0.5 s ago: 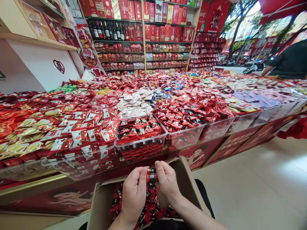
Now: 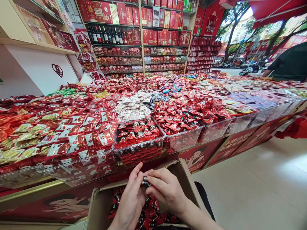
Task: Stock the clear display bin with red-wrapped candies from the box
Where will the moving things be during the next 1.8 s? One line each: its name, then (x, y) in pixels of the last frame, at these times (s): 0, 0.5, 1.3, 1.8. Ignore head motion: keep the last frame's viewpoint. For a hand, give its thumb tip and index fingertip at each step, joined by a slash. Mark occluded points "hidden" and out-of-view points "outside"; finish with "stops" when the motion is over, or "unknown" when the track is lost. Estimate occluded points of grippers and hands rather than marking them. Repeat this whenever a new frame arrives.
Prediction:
bunch of red-wrapped candies: (145, 182) (146, 179) (152, 129) (151, 133)
left hand: (140, 172)/(141, 163) (152, 181)/(138, 157) (148, 132)/(148, 133) (148, 135)/(145, 140)
right hand: (150, 194)/(145, 180) (151, 182)/(148, 172) (162, 125)/(161, 122) (159, 132)/(156, 132)

